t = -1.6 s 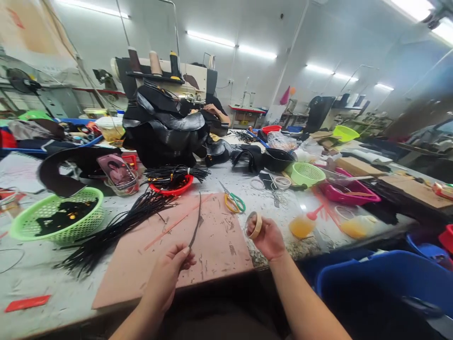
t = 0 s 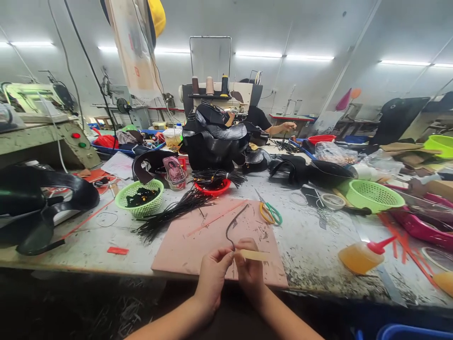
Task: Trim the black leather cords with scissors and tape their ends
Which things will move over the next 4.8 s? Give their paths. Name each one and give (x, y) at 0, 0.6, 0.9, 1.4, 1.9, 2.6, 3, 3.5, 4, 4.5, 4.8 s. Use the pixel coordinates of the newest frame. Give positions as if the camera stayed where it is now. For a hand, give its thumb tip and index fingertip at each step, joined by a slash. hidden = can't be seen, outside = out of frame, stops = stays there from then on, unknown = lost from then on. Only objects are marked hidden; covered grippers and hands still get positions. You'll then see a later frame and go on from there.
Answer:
masking tape roll: (253, 255) (255, 245) (249, 253) (253, 255) (264, 259) (257, 255) (258, 257) (256, 259) (256, 260) (256, 261) (263, 262)
long black leather cord: (228, 231) (226, 232) (225, 233) (233, 230) (235, 232) (231, 231) (226, 230) (231, 233) (238, 235) (242, 237) (252, 248)
left hand: (236, 252)/(235, 254) (229, 246)/(229, 249) (236, 251)/(233, 255) (232, 251)/(224, 258) (229, 248)/(223, 251) (229, 248)/(228, 252) (230, 253)/(231, 254) (230, 249)/(225, 256) (232, 253)/(226, 261) (233, 254)/(229, 260) (237, 261)/(240, 264)
right hand: (238, 252)/(234, 248) (247, 241)/(241, 239) (238, 251)/(234, 248) (239, 256)/(234, 251) (239, 248)/(240, 254) (231, 248)/(235, 252) (230, 249)/(233, 246) (231, 251)/(231, 254) (234, 255)/(232, 257) (234, 253)/(232, 255) (237, 256)/(230, 256)

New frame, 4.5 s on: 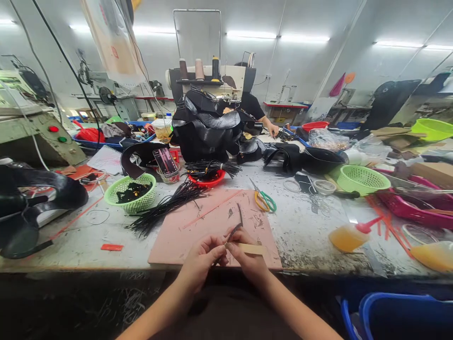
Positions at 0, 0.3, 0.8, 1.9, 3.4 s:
masking tape roll: (250, 249) (257, 250) (254, 247) hidden (293, 231)
green and yellow scissors: (262, 198) (262, 198) (262, 198) (262, 198) (161, 240)
long black leather cord: (236, 228) (246, 238) (241, 222) (230, 212) (117, 257)
left hand: (227, 245)/(224, 251) (232, 251)/(234, 254) (232, 246)/(230, 253) (224, 233)/(220, 238) (131, 222)/(129, 227)
right hand: (228, 243)/(227, 245) (232, 247)/(225, 247) (229, 244)/(232, 247) (294, 206)/(302, 214) (152, 247)/(155, 245)

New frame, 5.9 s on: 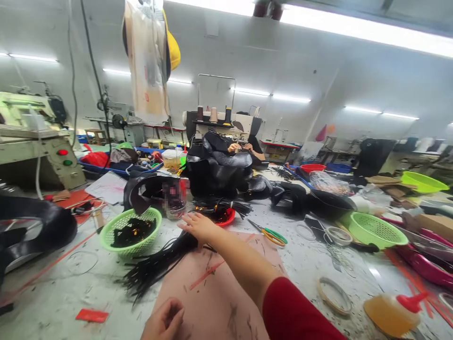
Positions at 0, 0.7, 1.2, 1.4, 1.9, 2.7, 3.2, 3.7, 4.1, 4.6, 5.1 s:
bundle of black cords: (163, 258) (168, 264) (166, 263) (169, 265) (174, 264) stops
right hand: (201, 248)/(180, 224) (201, 258)/(198, 250) (197, 256)/(187, 240) (182, 276)/(171, 260) (181, 279)/(176, 283) (186, 280)/(180, 284) (187, 281)/(179, 281) (185, 281)/(175, 264) (184, 282)/(175, 269) stops

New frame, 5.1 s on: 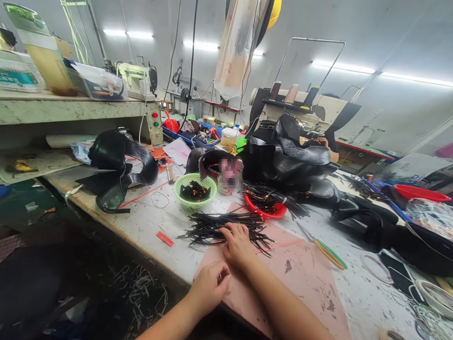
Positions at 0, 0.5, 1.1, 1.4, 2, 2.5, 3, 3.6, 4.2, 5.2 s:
bundle of black cords: (224, 227) (224, 227) (224, 228) (225, 230) (224, 229) (223, 230) (222, 230) (222, 230) (222, 229) (213, 226)
right hand: (227, 243)/(219, 230) (227, 243)/(220, 234) (228, 243)/(220, 235) (229, 243)/(224, 220) (227, 242)/(222, 225) (226, 242)/(223, 230) (227, 241)/(224, 221) (226, 241)/(223, 225) (226, 241)/(223, 226) (229, 234)/(220, 215)

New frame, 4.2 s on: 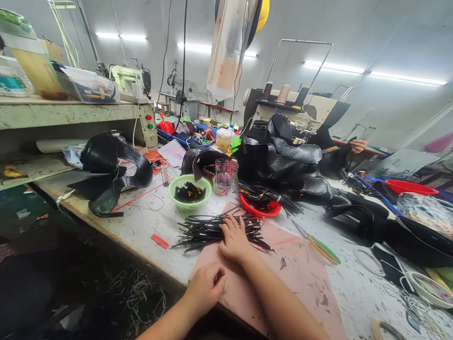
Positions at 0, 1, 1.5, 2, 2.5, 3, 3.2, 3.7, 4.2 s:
green and yellow scissors: (316, 244) (316, 244) (316, 244) (320, 238) (277, 274) (330, 254) (329, 237) (311, 227) (312, 230)
long black leather cord: hidden hidden hidden hidden (255, 273) (265, 262) (264, 244) (261, 242) (266, 243)
bundle of black cords: (217, 230) (208, 227) (216, 220) stops
right hand: (222, 241)/(219, 227) (224, 235)/(216, 216) (240, 230)/(237, 229) (320, 240)/(324, 231) (259, 278)/(259, 243) (309, 250)/(315, 233) (317, 237)/(322, 223) (306, 232)/(308, 219) (308, 236)/(308, 223)

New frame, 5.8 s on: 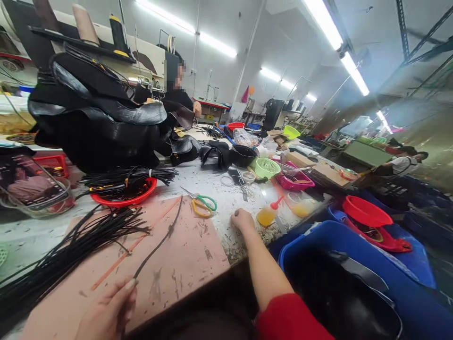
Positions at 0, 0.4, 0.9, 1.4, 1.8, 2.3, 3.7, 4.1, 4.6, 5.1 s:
masking tape roll: (237, 222) (195, 275) (201, 298) (205, 295) (200, 298) (204, 299) (200, 301) (217, 261) (236, 217) (236, 217)
green and yellow scissors: (199, 201) (199, 201) (199, 201) (199, 201) (199, 201) (199, 201) (199, 201) (199, 201) (199, 201) (204, 242)
long black leather cord: hidden (181, 252) (180, 261) (173, 264) (173, 265) (166, 266) (178, 284) (188, 288) (169, 284) (147, 285)
right hand: (231, 215)/(235, 217) (182, 280)/(183, 276) (177, 298)/(175, 303) (174, 298)/(181, 294) (168, 303)/(176, 295) (168, 297)/(175, 293) (172, 306)/(177, 304) (201, 265)/(196, 268) (225, 212)/(229, 213) (202, 246)/(193, 228)

